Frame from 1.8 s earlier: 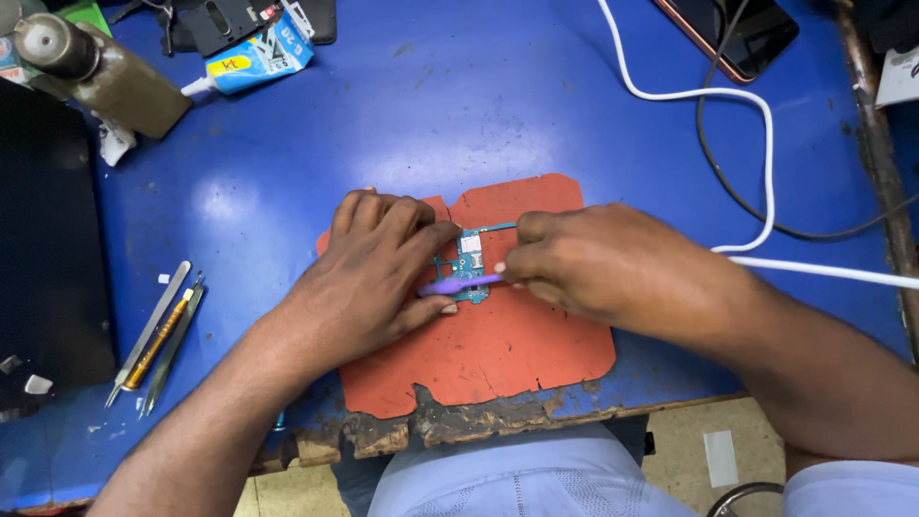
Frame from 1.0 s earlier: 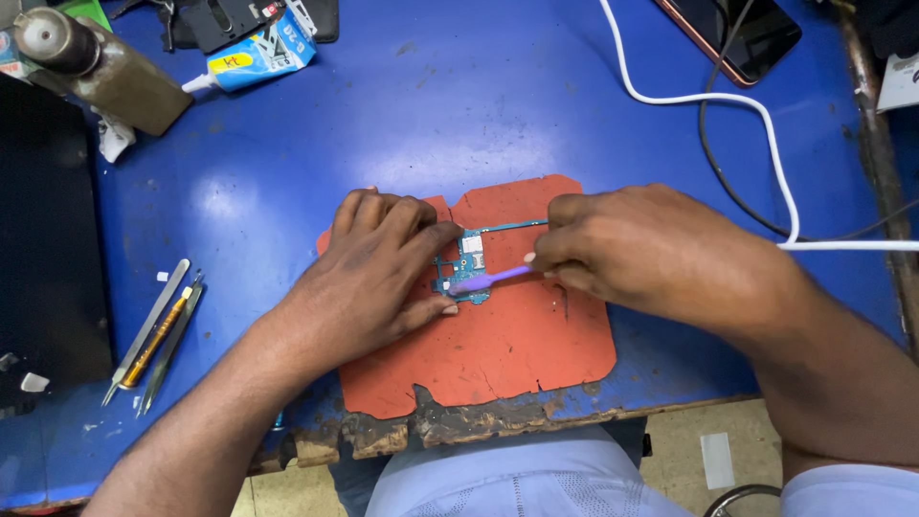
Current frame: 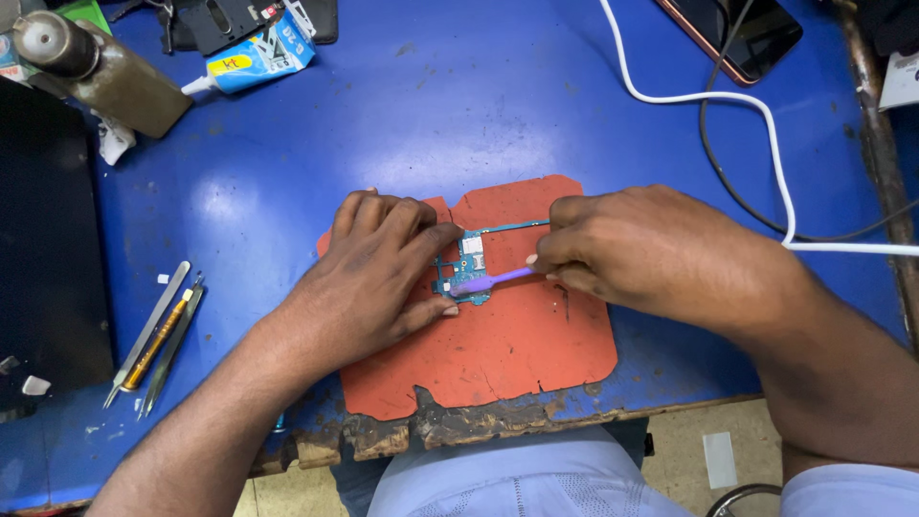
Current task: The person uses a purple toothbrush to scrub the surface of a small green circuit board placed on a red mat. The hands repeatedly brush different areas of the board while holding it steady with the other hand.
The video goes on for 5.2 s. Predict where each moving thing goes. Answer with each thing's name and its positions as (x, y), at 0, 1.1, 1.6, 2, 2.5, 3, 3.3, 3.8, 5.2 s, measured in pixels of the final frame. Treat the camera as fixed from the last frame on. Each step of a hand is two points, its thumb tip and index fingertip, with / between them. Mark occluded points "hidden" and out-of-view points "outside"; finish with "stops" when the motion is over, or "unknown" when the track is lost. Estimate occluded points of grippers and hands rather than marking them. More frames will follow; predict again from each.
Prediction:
purple toothbrush: (511, 274) (503, 275) (492, 282) (504, 278) (492, 278) (489, 270) (476, 274) (413, 264) (425, 263)
left hand: (455, 319)/(453, 231) (456, 318)/(453, 229) (454, 319)/(454, 230) (454, 317)/(454, 230) (454, 318)/(454, 231) (454, 315)/(454, 231) (452, 317)/(454, 229) (445, 282)/(473, 226) (402, 282)/(413, 265)
right hand: (554, 287)/(533, 271) (542, 286)/(521, 275) (547, 293)/(523, 275) (557, 289)/(530, 276) (542, 284)/(514, 270) (541, 276)/(510, 262) (533, 280)/(505, 264) (492, 294)/(511, 268) (522, 240)/(497, 228)

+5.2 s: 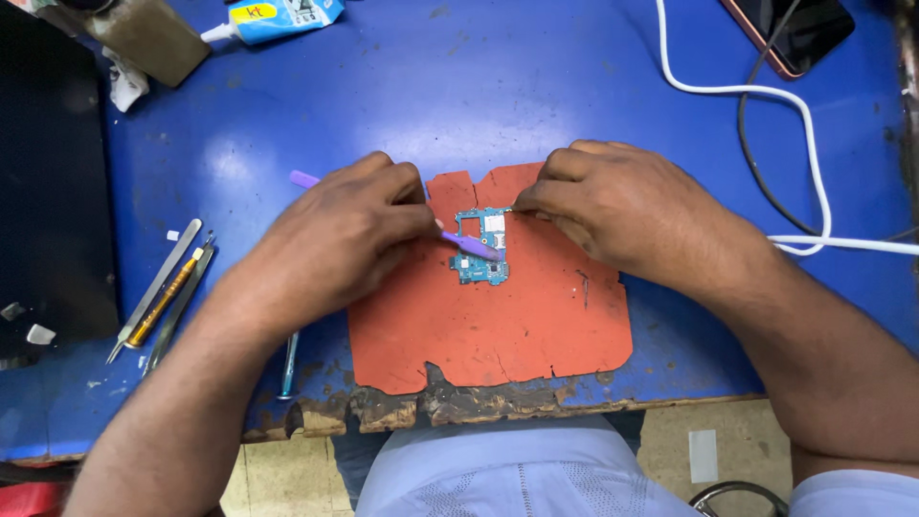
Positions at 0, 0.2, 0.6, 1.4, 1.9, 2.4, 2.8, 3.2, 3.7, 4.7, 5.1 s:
purple toothbrush: (449, 237) (470, 251) (446, 233) (452, 237) (461, 260) (449, 246) (461, 255) (439, 236) (470, 260) (444, 237) (445, 235)
left hand: (424, 255)/(436, 238) (418, 269)/(448, 242) (411, 249)/(436, 232) (405, 248)/(452, 232) (388, 259)/(441, 245) (379, 258)/(430, 244) (384, 252)/(438, 239) (379, 251)/(437, 235) (397, 256)/(451, 242) (383, 251)/(433, 239) (387, 246)/(431, 237)

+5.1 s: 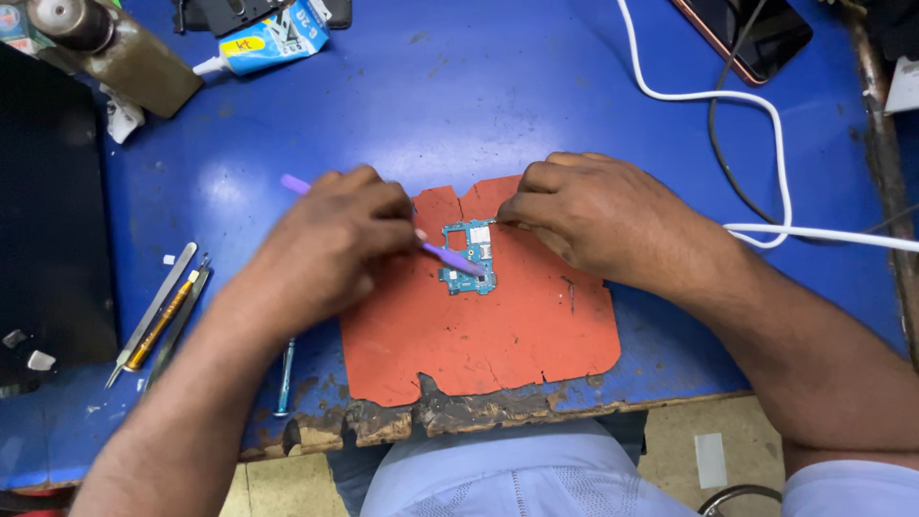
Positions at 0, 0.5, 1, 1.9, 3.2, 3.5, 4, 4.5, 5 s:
purple toothbrush: (431, 248) (429, 253) (449, 278) (460, 274) (441, 226) (444, 220) (429, 219) (449, 237) (422, 230)
left hand: (375, 262)/(417, 251) (376, 266)/(420, 256) (385, 286)/(429, 274) (395, 273)/(434, 264) (386, 242)/(426, 226) (385, 243)/(424, 221) (395, 239)/(420, 222) (381, 260)/(421, 242) (368, 241)/(401, 224)

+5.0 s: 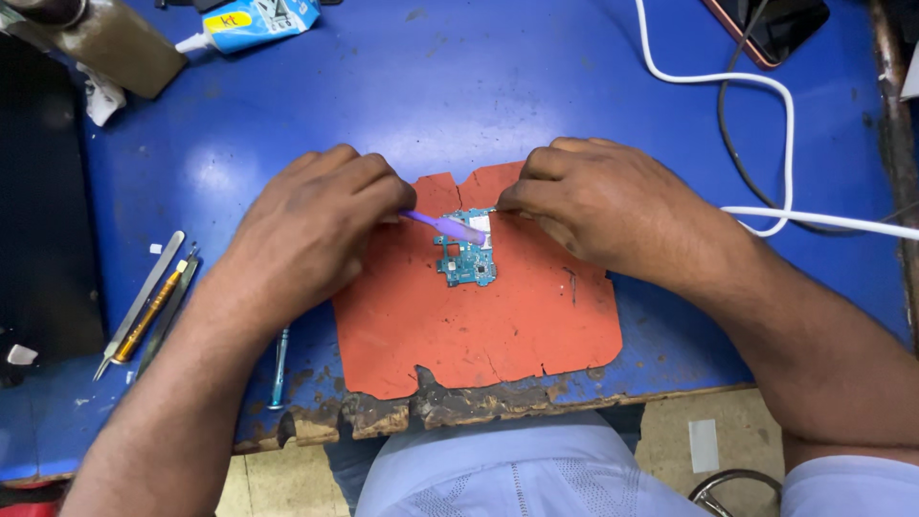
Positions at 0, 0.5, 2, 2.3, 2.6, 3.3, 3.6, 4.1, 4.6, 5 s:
purple toothbrush: (424, 218) (433, 235) (442, 246) (445, 248) (450, 252) (463, 270) (461, 264) (448, 244) (437, 241) (451, 247)
left hand: (368, 229)/(402, 212) (394, 241)/(422, 232) (371, 270)/(418, 247) (377, 267)/(426, 251) (378, 277)/(429, 254) (388, 271)/(435, 255) (382, 266)/(438, 254) (385, 265)/(425, 254) (389, 257)/(431, 251) (384, 272)/(432, 249)

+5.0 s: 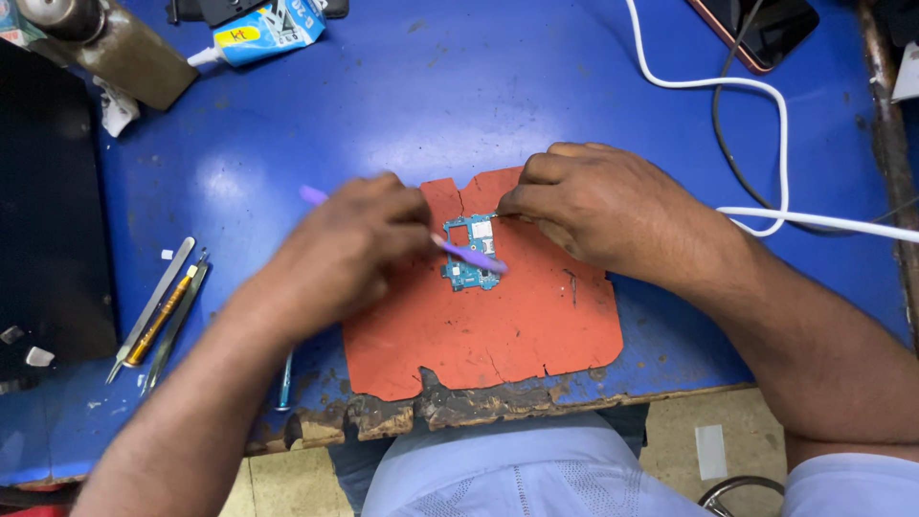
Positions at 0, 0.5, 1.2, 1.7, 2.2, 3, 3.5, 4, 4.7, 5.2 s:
purple toothbrush: (451, 248) (438, 240) (445, 241) (430, 226) (432, 224) (451, 213) (441, 211) (445, 239) (446, 258) (464, 276)
left hand: (385, 274)/(432, 251) (392, 254)/(427, 243) (379, 259)/(419, 244) (380, 242)/(409, 232) (383, 242)/(417, 230) (379, 244)/(421, 216) (369, 237)/(409, 212) (372, 269)/(413, 242) (380, 273)/(427, 259) (387, 273)/(442, 260)

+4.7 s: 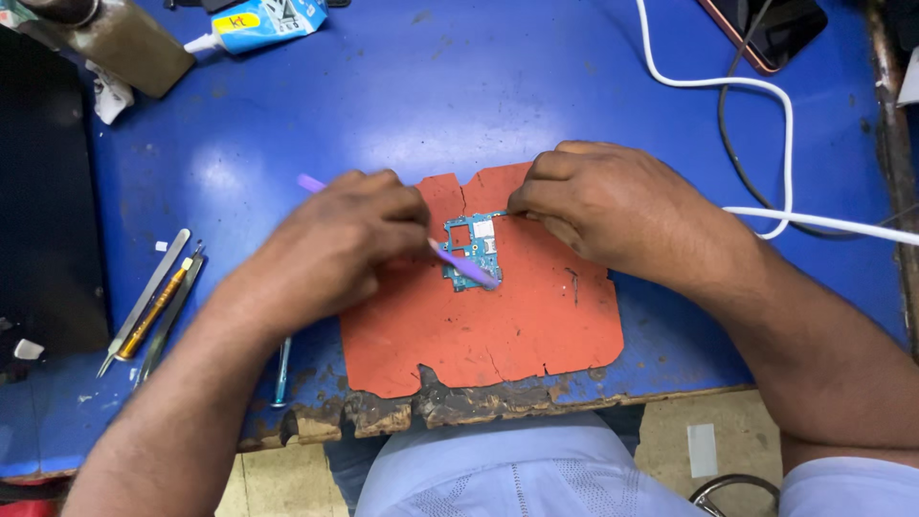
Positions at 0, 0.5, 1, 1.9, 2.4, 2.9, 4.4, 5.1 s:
purple toothbrush: (447, 256) (465, 274) (441, 253) (441, 253) (469, 273) (451, 253) (448, 245) (463, 267)

